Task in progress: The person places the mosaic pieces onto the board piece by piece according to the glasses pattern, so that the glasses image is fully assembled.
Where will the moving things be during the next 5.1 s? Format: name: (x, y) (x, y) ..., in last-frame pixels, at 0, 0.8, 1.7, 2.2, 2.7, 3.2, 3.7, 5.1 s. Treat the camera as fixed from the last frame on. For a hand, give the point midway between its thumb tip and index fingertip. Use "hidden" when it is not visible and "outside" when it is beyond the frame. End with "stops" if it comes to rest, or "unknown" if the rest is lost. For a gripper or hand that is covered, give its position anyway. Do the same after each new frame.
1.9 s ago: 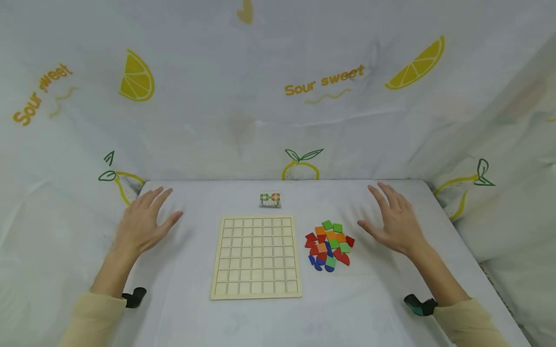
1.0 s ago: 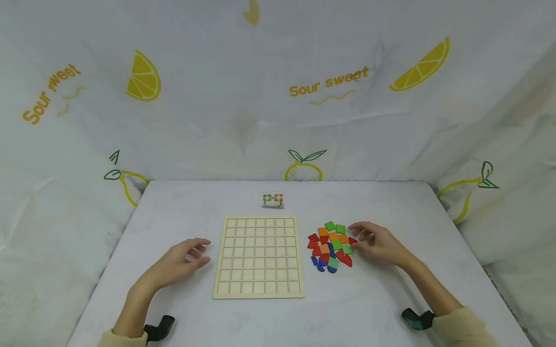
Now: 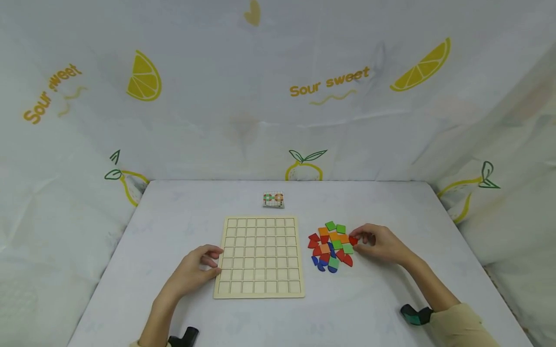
red quarter-circle tile: (353, 240) (335, 233) (300, 237) (294, 234) (291, 228) stops
right hand: (360, 244) (341, 236) (306, 240) (298, 236) (297, 230) (298, 227) (295, 229) (318, 231)

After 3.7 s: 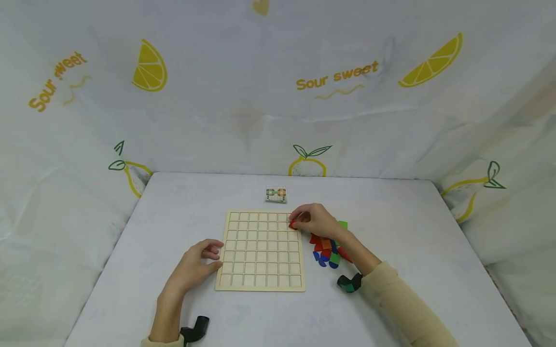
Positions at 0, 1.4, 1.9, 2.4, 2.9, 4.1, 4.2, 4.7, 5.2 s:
orange square tile: hidden hidden (326, 227) (325, 225) (324, 224) (283, 225) stops
right hand: (297, 224) (320, 226) (333, 227) (332, 227) (332, 225) (290, 227) stops

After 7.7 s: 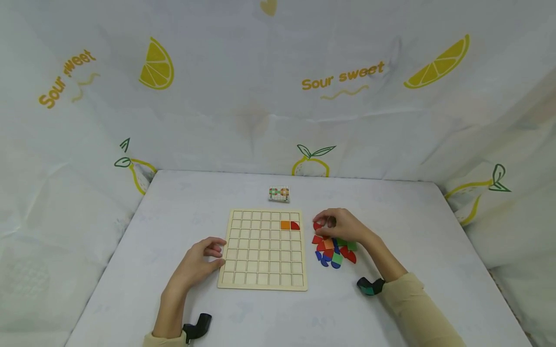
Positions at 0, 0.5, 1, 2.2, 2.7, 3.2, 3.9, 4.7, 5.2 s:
red quarter-circle tile: (317, 226) (314, 226) (314, 225) (295, 221) (278, 222) stops
right hand: (321, 229) (321, 229) (319, 228) (300, 224) (281, 227) (281, 227) (286, 224) (318, 224) (342, 230)

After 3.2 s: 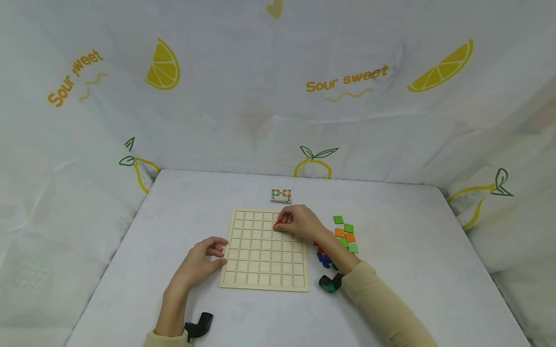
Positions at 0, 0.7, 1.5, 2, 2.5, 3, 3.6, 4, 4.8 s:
orange square tile: (340, 232) (340, 232) (340, 232) (340, 231) (340, 231) (335, 228) (303, 230) (295, 230) (277, 235)
right hand: (282, 227) (288, 225) (320, 226) (344, 232) (349, 233) (344, 231) (312, 232) (301, 232) (284, 238)

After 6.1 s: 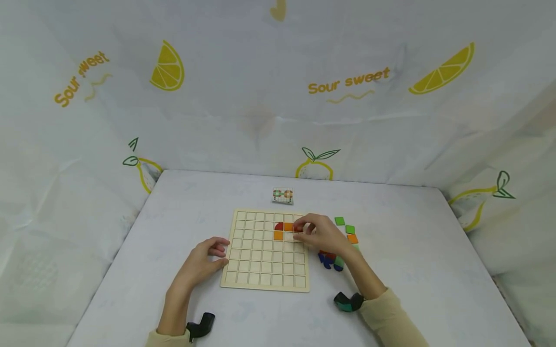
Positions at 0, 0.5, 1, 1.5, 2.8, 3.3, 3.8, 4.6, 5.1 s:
red quarter-circle tile: (329, 236) (329, 236) (331, 232) (329, 232) (286, 234) (279, 239) (276, 244) stops
right hand: (300, 233) (329, 235) (333, 235) (333, 236) (289, 236) (284, 240) (285, 243) (282, 248) (286, 246)

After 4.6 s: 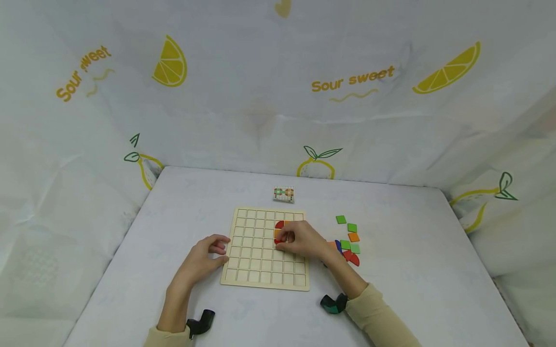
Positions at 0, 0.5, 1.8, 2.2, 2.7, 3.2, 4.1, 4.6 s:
orange square tile: (332, 245) (332, 245) (332, 245) (331, 245) (332, 241) (331, 240) (302, 239) (290, 244)
right hand: (282, 246) (286, 244) (335, 238) (339, 246) (338, 243) (338, 243) (309, 242) (295, 247)

